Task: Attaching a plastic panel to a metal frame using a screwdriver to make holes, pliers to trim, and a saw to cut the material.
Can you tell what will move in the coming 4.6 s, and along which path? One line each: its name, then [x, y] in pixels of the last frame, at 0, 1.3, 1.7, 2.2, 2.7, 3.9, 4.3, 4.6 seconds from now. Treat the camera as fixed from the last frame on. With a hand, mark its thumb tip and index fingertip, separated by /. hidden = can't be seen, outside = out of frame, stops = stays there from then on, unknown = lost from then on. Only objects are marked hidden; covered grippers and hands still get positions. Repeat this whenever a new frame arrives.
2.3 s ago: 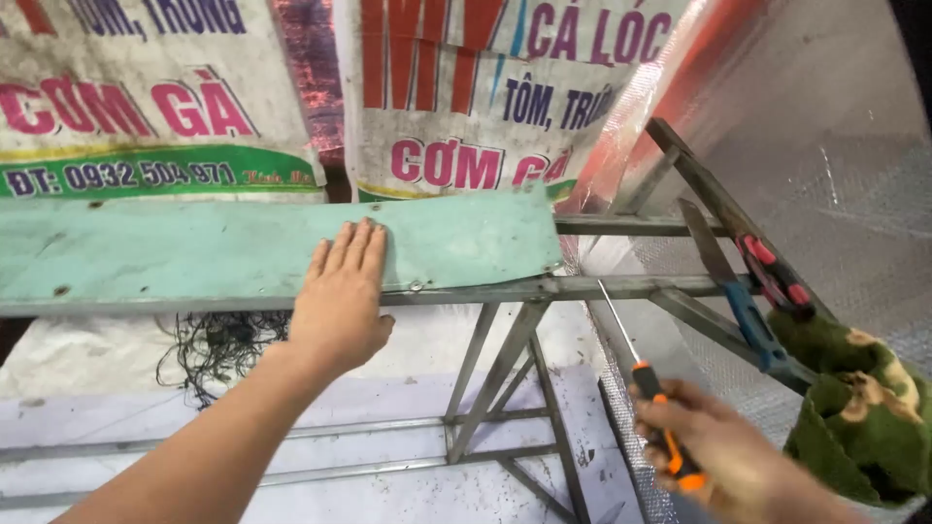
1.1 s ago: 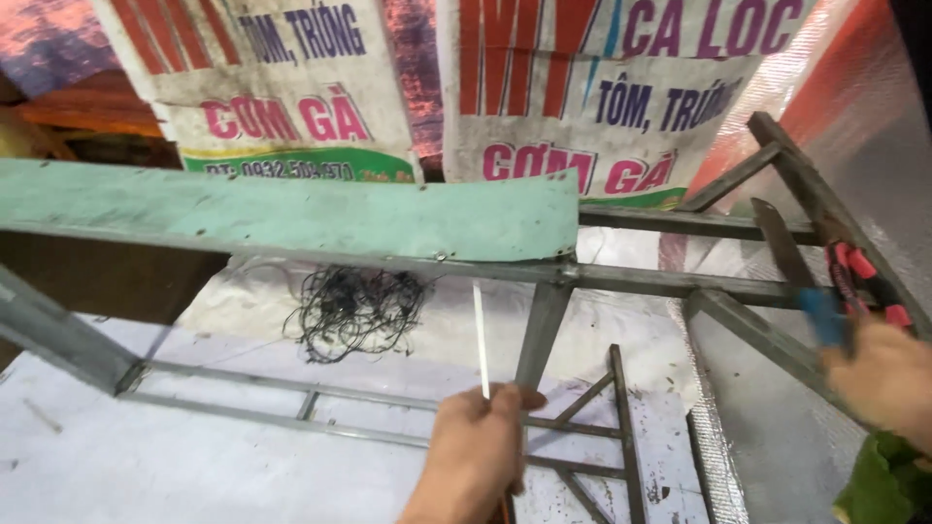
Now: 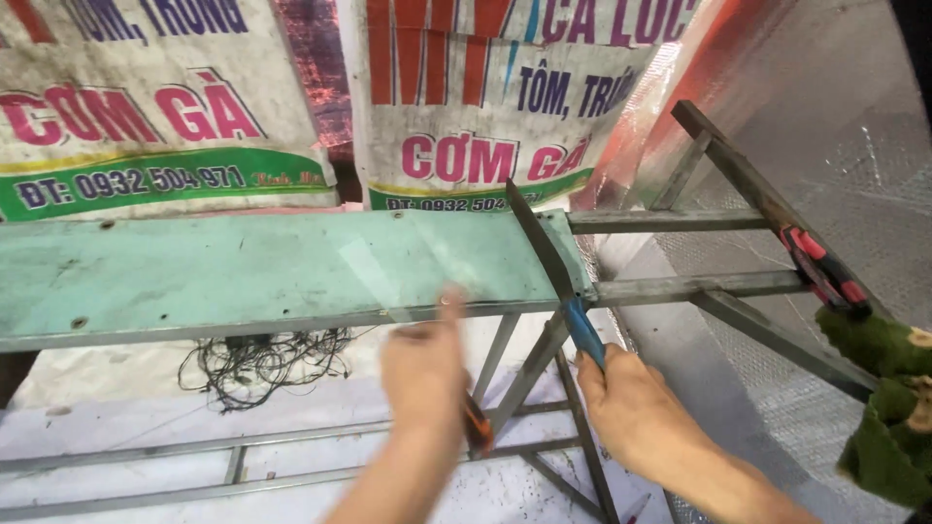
orange and black screwdriver: [463, 396] [482, 383] [500, 388] [504, 386] [504, 386] [496, 392] [503, 384] [508, 383]
blue-handled saw knife: [569, 301] [514, 226] [566, 142] [563, 227] [746, 140] [720, 260] stops
red and black pliers: [813, 261] hidden hidden hidden hidden hidden [497, 175] [498, 162]
left hand: [455, 281]/[459, 345] [532, 357]/[516, 280] [536, 358]/[514, 272] [540, 355]/[518, 271] [539, 341]/[521, 271] [537, 355]/[526, 272] [540, 341]/[528, 268] [546, 344]/[530, 270]
right hand: [584, 356]/[592, 398] [565, 242]/[563, 224] [611, 175]/[614, 192] [610, 238]/[612, 237] [772, 191]/[753, 149] unknown

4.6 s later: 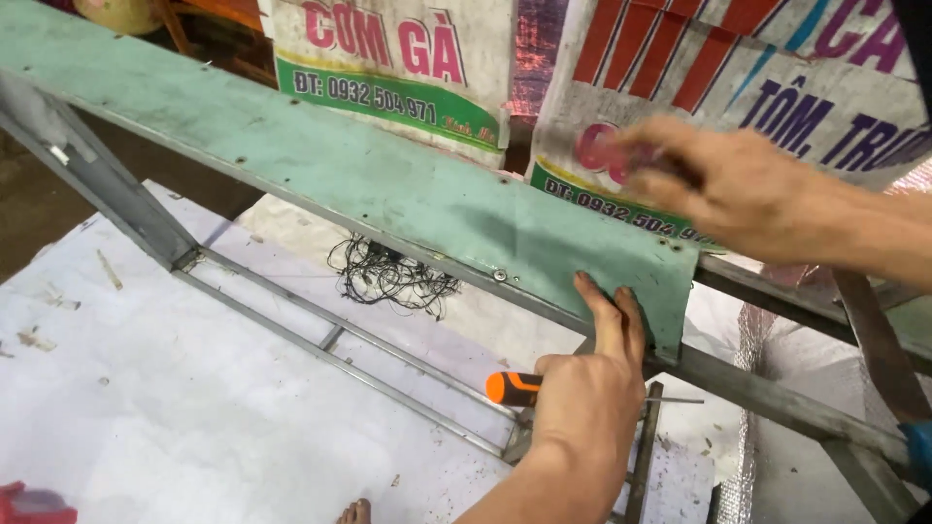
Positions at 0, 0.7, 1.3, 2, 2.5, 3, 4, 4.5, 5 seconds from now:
orange and black screwdriver: [532, 390] [523, 391] [518, 329] [514, 260] [517, 260] [531, 252] [612, 298] [539, 239] [534, 232]
red and black pliers: [626, 151] [778, 317] [810, 373] [678, 336] stops
left hand: [596, 377]/[617, 291] [604, 387]/[613, 292] [570, 329]/[590, 279] [470, 265]/[518, 226] [473, 271]/[520, 236] [489, 263]/[529, 244] [492, 334]/[482, 222] [437, 321]/[457, 224] [448, 326]/[488, 234]
right hand: [641, 197]/[615, 167] [795, 366]/[807, 313] [791, 425]/[849, 375] [905, 283]/[918, 194] unknown

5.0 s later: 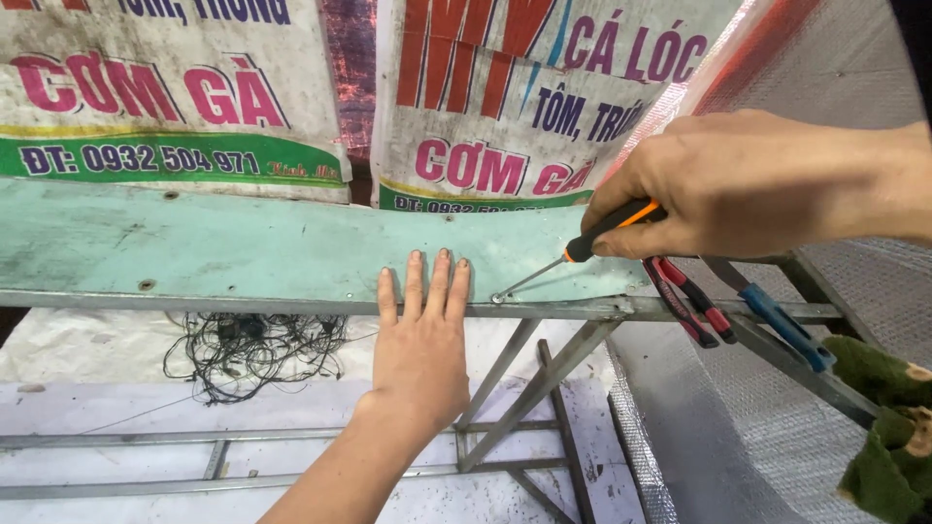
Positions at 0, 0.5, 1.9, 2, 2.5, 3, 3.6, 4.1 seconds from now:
orange and black screwdriver: [581, 247] [580, 243] [576, 240] [575, 237] [568, 221] [553, 205] [560, 213] [531, 203]
left hand: [443, 363]/[464, 264] [449, 359]/[466, 264] [447, 361]/[466, 262] [447, 359]/[466, 261] [450, 364]/[466, 262] [452, 364]/[466, 261] [515, 288]/[475, 232] [570, 213]/[522, 219]
right hand: [602, 249]/[591, 241] [606, 243]/[593, 243] [587, 233]/[605, 239] [589, 222]/[617, 244] [577, 209]/[585, 218] [551, 194]/[582, 205] [549, 191]/[603, 221] [524, 157]/[561, 168]

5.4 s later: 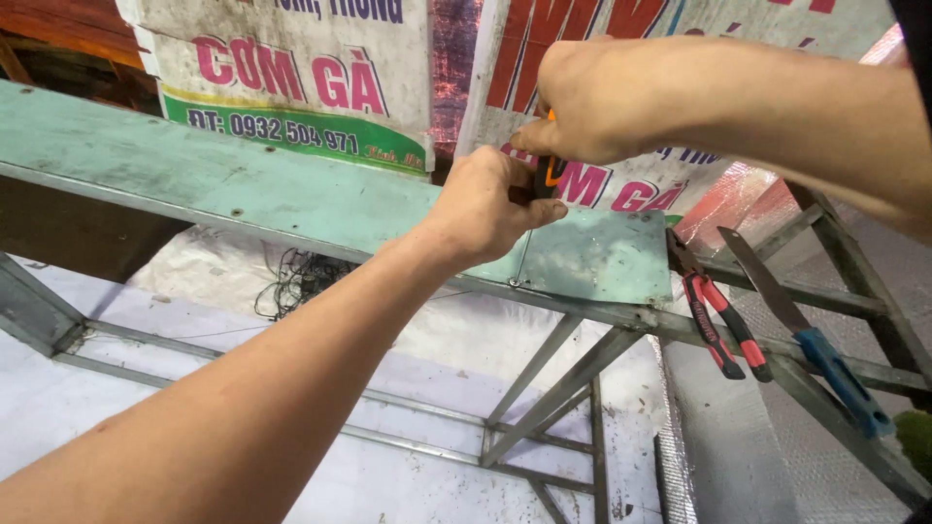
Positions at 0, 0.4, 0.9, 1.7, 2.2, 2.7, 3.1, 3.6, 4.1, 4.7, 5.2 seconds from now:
orange and black screwdriver: [543, 186] [574, 215] [573, 205] [537, 201] [574, 214] [548, 213] [556, 213] [588, 225] [596, 208] [601, 213] [610, 219]
left hand: [562, 209]/[545, 207] [474, 320]/[471, 238] [449, 323]/[476, 245] [466, 339]/[479, 246] [468, 343]/[480, 245] [459, 332]/[481, 245] [466, 336]/[482, 244] [471, 345]/[479, 244] [465, 334]/[480, 241] [459, 350]/[473, 246] [459, 355]/[474, 247]
right hand: [513, 141]/[583, 132] [569, 190]/[613, 197] [578, 205]/[604, 188] [549, 168]/[547, 173] [568, 202]/[610, 216] [548, 218]/[585, 190] [565, 221]/[590, 187] [597, 231]/[587, 241] [596, 191]/[607, 220] [598, 182]/[663, 203] [663, 172]/[714, 187]

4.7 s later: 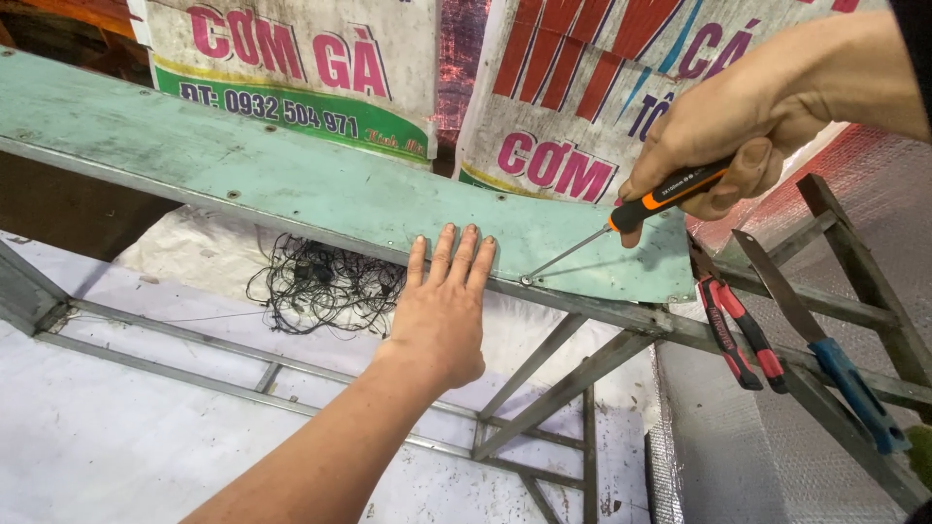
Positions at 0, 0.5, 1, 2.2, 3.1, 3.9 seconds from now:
orange and black screwdriver: [626, 217] [628, 221] [630, 217] [573, 202] [585, 209] [588, 213]
left hand: [465, 353]/[484, 244] [465, 358]/[485, 246] [466, 358]/[485, 245] [468, 336]/[495, 244] [603, 233]/[596, 230] [614, 236]/[603, 217]
right hand: [625, 183]/[695, 210] [687, 175]/[741, 193] [675, 217]/[711, 232] [567, 214]/[568, 199] [557, 183]/[575, 147] [569, 190]/[641, 178]

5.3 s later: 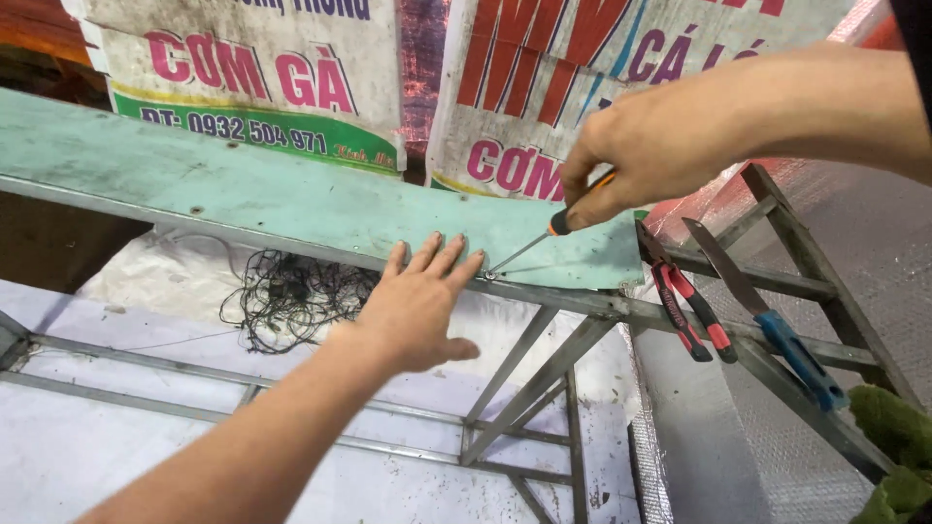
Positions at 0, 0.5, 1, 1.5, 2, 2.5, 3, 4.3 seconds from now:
orange and black screwdriver: [562, 223] [573, 216] [529, 190] [529, 197] [526, 188] [554, 216] [532, 202] [585, 295]
left hand: [479, 346]/[482, 244] [457, 327]/[479, 248] [465, 325]/[477, 247] [455, 325]/[478, 246] [460, 330]/[480, 245] [454, 327]/[482, 245] [457, 328]/[481, 244] [454, 341]/[473, 246]
right hand: [567, 230]/[584, 218] [584, 214]/[585, 215] [539, 188]/[540, 178] [547, 179]/[522, 187] [547, 183]/[535, 185] [547, 216]/[574, 217] [556, 201]/[543, 191] [596, 316]/[582, 290]

